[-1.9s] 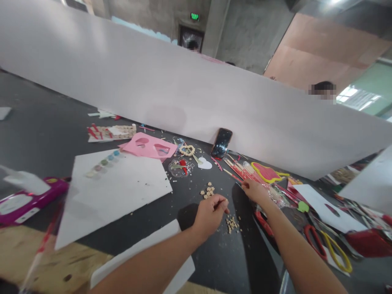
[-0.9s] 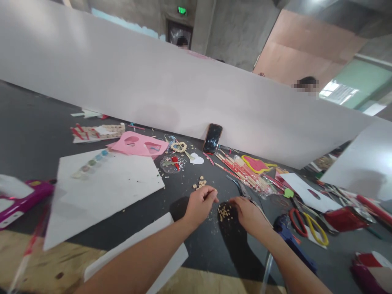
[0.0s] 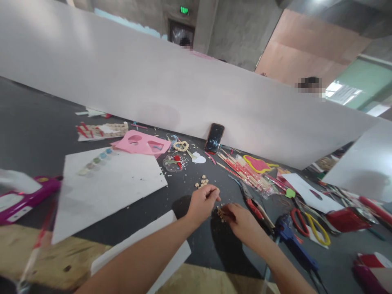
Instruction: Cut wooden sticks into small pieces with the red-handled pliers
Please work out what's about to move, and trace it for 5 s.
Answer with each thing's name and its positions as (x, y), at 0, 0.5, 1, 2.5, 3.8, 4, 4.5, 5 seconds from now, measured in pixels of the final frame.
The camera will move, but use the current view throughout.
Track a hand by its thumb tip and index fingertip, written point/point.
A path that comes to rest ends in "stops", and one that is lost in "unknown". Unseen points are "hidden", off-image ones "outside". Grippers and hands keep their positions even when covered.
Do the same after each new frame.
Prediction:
red-handled pliers: (252, 203) (252, 203) (252, 203) (252, 203) (265, 200) (259, 204) (247, 209) (247, 210)
short wooden stick: (216, 191) (216, 190) (216, 190) (218, 194) (222, 195) (223, 195) (221, 195) (220, 192)
blue hot glue gun: (291, 236) (291, 236) (291, 236) (301, 221) (306, 217) stops
left hand: (218, 190)/(220, 195) (219, 191)/(220, 195) (219, 190)/(221, 192) (221, 195)/(221, 196) (223, 197)/(224, 196) (225, 197)/(224, 199) (225, 195)/(224, 200) (223, 193)/(222, 199)
right hand: (230, 213)/(223, 211) (233, 208)/(221, 204) (241, 208)/(232, 208) (309, 229)/(306, 222) (264, 213)/(255, 212) (256, 219)/(249, 213) (247, 224)/(243, 221) (247, 225)/(244, 224)

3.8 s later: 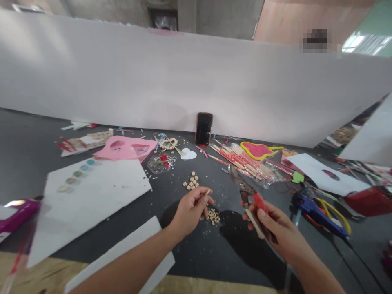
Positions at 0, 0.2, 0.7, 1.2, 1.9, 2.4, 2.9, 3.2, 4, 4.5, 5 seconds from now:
red-handled pliers: (251, 198) (244, 204) (231, 210) (231, 211) (229, 211) (229, 216) stops
left hand: (208, 195)/(211, 193) (210, 195)/(212, 197) (210, 193)/(211, 198) (207, 191)/(209, 197) (207, 191)/(208, 197) (209, 196)/(211, 203) (211, 197)/(212, 205) (209, 198)/(210, 199) (210, 199)/(213, 206) (211, 199)/(211, 200) (211, 198)/(212, 204)
right hand: (257, 210)/(248, 207) (248, 217)/(242, 210) (239, 223)/(234, 220) (239, 224)/(236, 222) (236, 224)/(234, 217) (231, 227)/(233, 205) (233, 225)/(235, 213) (236, 223)/(235, 205) (237, 227)/(234, 210) (238, 223)/(235, 204) (237, 224)/(234, 208)

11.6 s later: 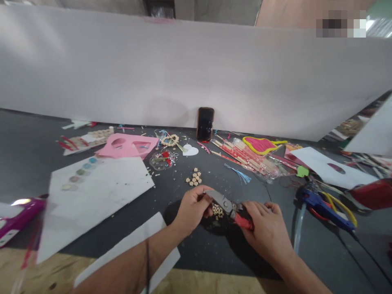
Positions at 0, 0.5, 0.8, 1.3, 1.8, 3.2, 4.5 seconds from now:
red-handled pliers: (233, 212) (247, 194) (240, 195) (214, 189) (214, 189) (238, 191) (247, 193)
short wooden stick: (205, 192) (204, 186) (195, 179) (193, 180) (196, 178) (198, 181) (207, 185)
left hand: (214, 194)/(215, 197) (207, 185)/(208, 188) (199, 179)/(202, 182) (197, 177)/(200, 181) (197, 176)/(203, 180) (201, 181)/(203, 182) (208, 186)/(210, 189)
right hand: (243, 218)/(241, 209) (248, 204)/(256, 188) (247, 202)/(250, 191) (221, 152)/(221, 150) (211, 150)/(214, 145) (244, 197)/(243, 194) (248, 208)/(244, 202)

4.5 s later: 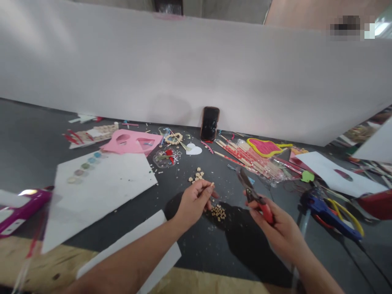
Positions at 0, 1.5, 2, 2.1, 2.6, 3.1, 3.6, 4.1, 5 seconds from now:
red-handled pliers: (254, 197) (235, 210) (237, 214) stops
short wooden stick: (211, 185) (212, 189) (215, 191) (214, 190) (213, 190) (215, 193) (211, 190) (215, 193) (214, 192)
left hand: (213, 186)/(214, 189) (215, 190)/(215, 195) (216, 193)/(217, 198) stops
right hand: (253, 212)/(248, 205) (238, 216)/(236, 197) (242, 220)/(238, 208) (241, 219)/(238, 208) (240, 218)/(236, 201) (244, 221)/(238, 207) (241, 218)/(236, 200) (245, 222)/(238, 208) (243, 219)/(236, 203)

